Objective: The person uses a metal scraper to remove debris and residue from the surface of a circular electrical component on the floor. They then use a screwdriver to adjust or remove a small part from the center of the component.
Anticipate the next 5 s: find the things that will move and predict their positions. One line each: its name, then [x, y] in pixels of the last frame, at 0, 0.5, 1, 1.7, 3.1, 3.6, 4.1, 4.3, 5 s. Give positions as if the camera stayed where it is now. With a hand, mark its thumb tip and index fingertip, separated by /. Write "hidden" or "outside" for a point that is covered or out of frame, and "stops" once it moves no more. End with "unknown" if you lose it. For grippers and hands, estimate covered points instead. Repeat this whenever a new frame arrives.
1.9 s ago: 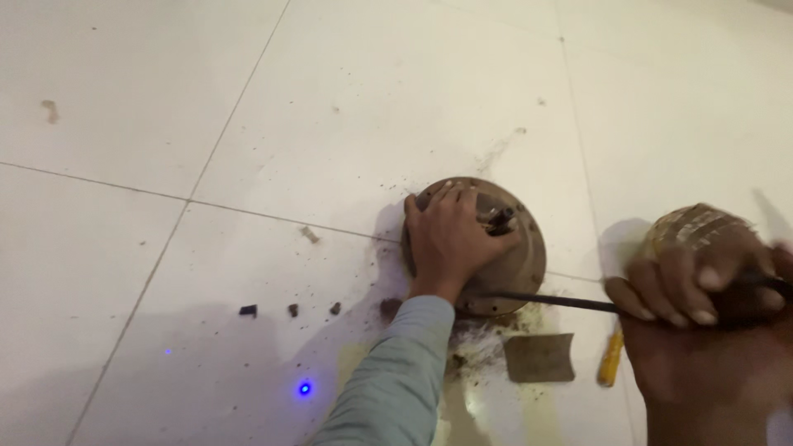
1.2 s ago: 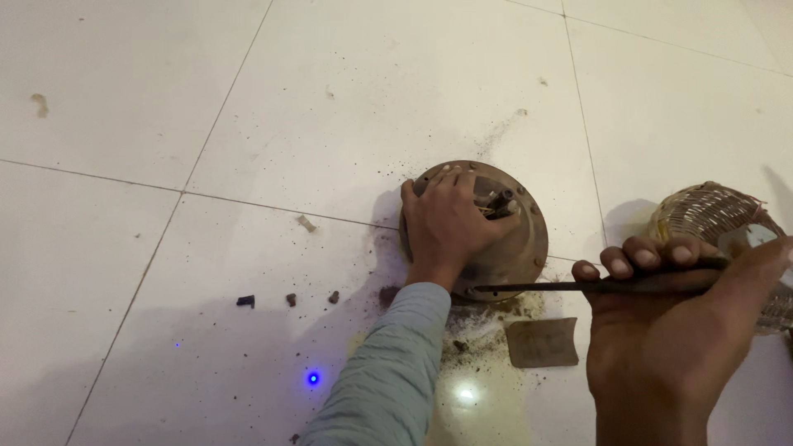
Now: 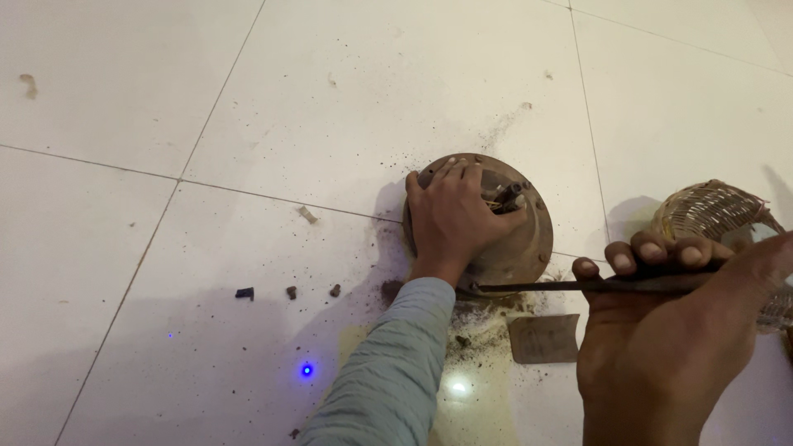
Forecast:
long dark metal screwdriver with loop handle: [607, 285] [592, 280] [569, 284] [611, 292] [583, 285] [583, 267] [597, 295] [591, 292] [606, 280]
right hand: outside/[689, 269] [781, 225]/[669, 268] [620, 230]/[613, 271] [751, 229]/[690, 280] [690, 227]/[642, 275] [633, 262]/[625, 274] [679, 284]/[667, 301] [658, 293]/[656, 302] [731, 195]/[606, 240]

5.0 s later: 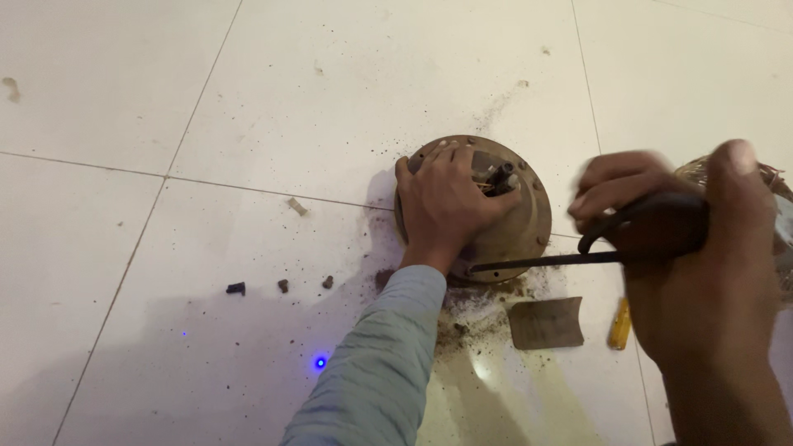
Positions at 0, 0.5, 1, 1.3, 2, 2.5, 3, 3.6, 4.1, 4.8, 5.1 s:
long dark metal screwdriver with loop handle: [601, 256] [598, 267] [575, 245] [570, 235] [564, 248] [561, 243] [565, 241] [580, 218] [627, 257] [556, 337] [550, 339]
right hand: [736, 156]/[601, 215] [732, 202]/[666, 269] [682, 137]/[640, 191] [742, 207]/[596, 191] [685, 117]/[621, 218] [692, 137]/[603, 210] [624, 188]/[630, 208] [771, 185]/[631, 207] [758, 129]/[696, 210] [476, 280]/[483, 269] [467, 278]/[478, 260]

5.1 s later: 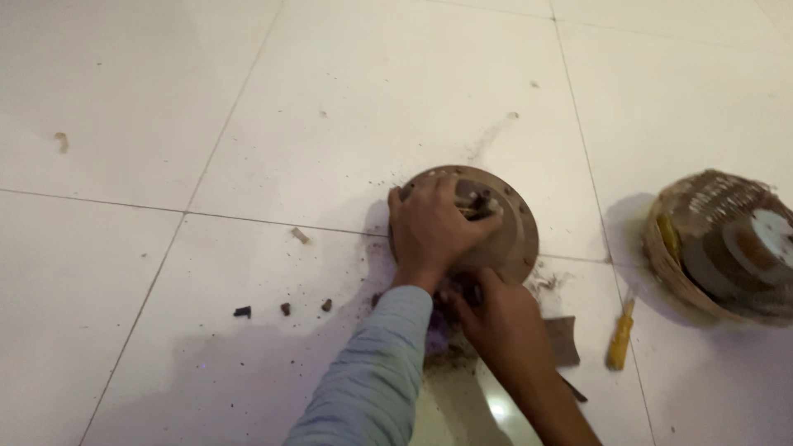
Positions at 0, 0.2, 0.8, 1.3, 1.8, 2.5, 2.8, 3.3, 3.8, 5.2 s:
long dark metal screwdriver with loop handle: [533, 353] [528, 345] [605, 349] [697, 312] [637, 299] [604, 308] [607, 305] [597, 305] [592, 308] [592, 287]
small rusty screw: hidden hidden [548, 266] [544, 231] stops
left hand: [497, 216]/[451, 176] [496, 215]/[449, 175] [493, 219]/[456, 174] [485, 207]/[456, 182] [493, 240]/[492, 202] [488, 225]/[476, 192] [491, 222]/[476, 190] [489, 222]/[475, 191] [489, 223]/[473, 189] [491, 217]/[457, 189]
right hand: [452, 296]/[463, 278] [454, 300]/[457, 287] [593, 259]/[569, 263] outside/[791, 265] outside/[700, 282] [642, 220]/[641, 294] [649, 215]/[657, 281] [669, 212]/[633, 289] [665, 213]/[631, 289] [624, 227]/[626, 287]

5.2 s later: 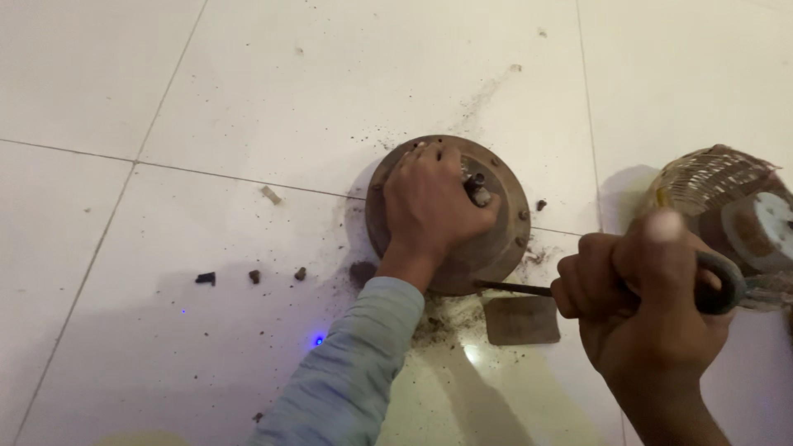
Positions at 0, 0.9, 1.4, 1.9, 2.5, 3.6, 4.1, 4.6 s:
long dark metal screwdriver with loop handle: [607, 292] [556, 284] [587, 301] [581, 306] [612, 303] [619, 288] [607, 274] [619, 275]
right hand: [656, 226]/[648, 296] [539, 230]/[535, 304] [692, 245]/[683, 315] [586, 255]/[602, 326] [665, 244]/[659, 312] [790, 241]/[716, 286] [745, 209]/[687, 251] [748, 207]/[704, 236]

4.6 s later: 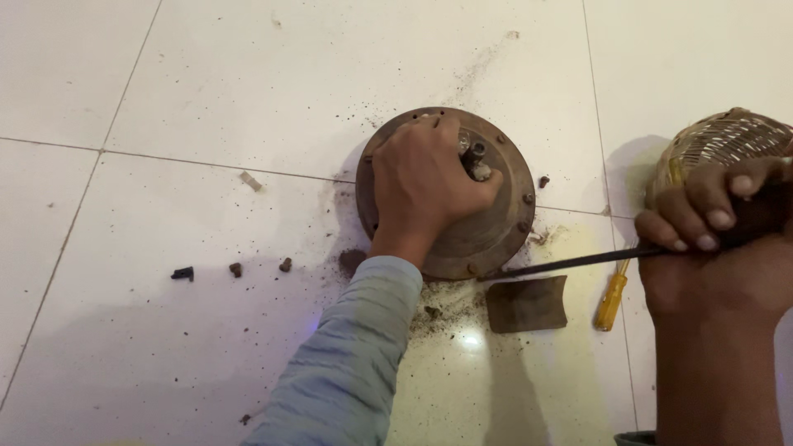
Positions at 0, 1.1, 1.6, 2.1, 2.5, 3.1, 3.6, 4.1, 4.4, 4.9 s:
long dark metal screwdriver with loop handle: [638, 251] [602, 238] [614, 226] [647, 236] [623, 223] [624, 227] [629, 223] [588, 226] [585, 228] [588, 220]
right hand: [790, 168]/[738, 203] [645, 199]/[596, 243] [643, 196]/[593, 243] [715, 181]/[640, 239] [661, 179]/[604, 239] [654, 181]/[597, 238] [654, 179]/[599, 240] [627, 185]/[587, 226] [624, 192]/[587, 229] [623, 185]/[582, 228]

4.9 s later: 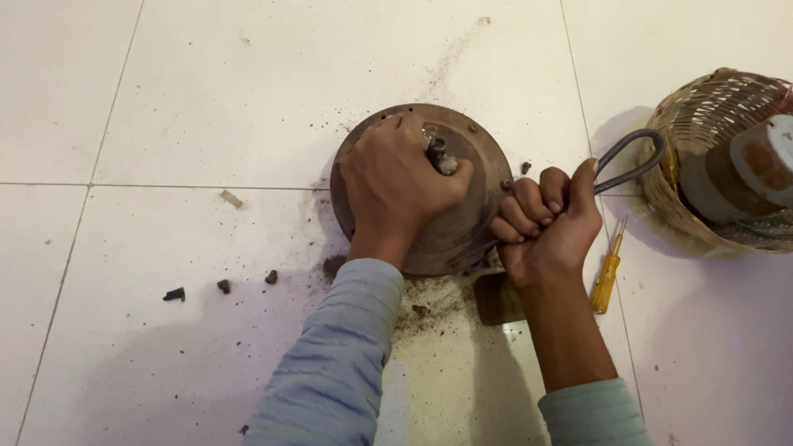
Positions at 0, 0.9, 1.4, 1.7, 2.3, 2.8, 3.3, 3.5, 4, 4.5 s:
long dark metal screwdriver with loop handle: [567, 203] [589, 196] [568, 198] [599, 200] [599, 201] [584, 199] [579, 201] [589, 207] [594, 227] [549, 239]
left hand: [457, 157]/[418, 139] [458, 156]/[419, 145] [458, 159]/[418, 145] [461, 157]/[421, 140] [458, 156]/[419, 143] [456, 160]/[423, 143] [457, 162]/[423, 151] [458, 161]/[426, 149] [455, 160]/[420, 136] [456, 163]/[415, 117]
right hand: [600, 164]/[561, 212] [611, 154]/[564, 211] [604, 149]/[561, 210] [634, 155]/[586, 212] [628, 154]/[584, 213] [609, 163]/[568, 215] [588, 169]/[553, 215] [600, 171]/[557, 223] [578, 203]/[581, 231] [544, 229]/[529, 238]

